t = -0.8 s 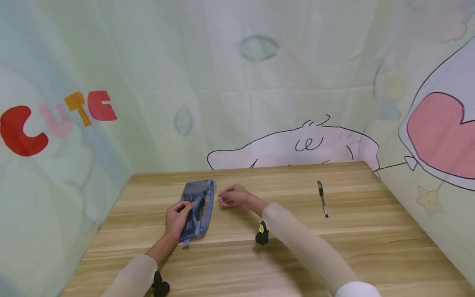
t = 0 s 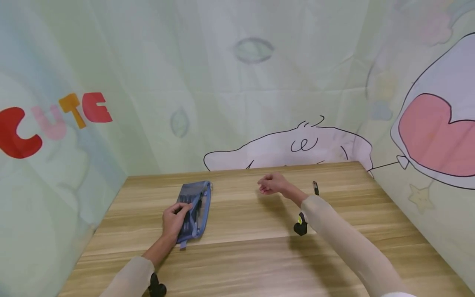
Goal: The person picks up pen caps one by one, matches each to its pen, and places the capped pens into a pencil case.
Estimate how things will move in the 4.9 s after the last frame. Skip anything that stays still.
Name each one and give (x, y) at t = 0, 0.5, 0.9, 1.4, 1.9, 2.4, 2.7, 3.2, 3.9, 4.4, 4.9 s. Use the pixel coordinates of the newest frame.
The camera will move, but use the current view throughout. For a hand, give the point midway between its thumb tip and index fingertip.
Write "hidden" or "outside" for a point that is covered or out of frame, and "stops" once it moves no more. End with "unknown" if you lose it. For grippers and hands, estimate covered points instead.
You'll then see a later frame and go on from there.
black capped pen with clear barrel: (317, 192) (317, 192) (317, 192) (317, 192) (318, 199) (311, 199) (293, 198) (265, 197) (233, 197) (218, 198) (205, 206)
right hand: (250, 183) (278, 181) (299, 181) (310, 187) (303, 187) (297, 188) (284, 187) (259, 185) (226, 183) (213, 186) (201, 194)

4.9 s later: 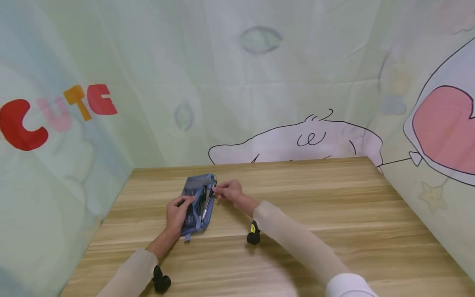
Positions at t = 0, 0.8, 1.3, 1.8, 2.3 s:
right hand: (205, 188) (200, 201) (197, 207) (195, 207) (208, 203)

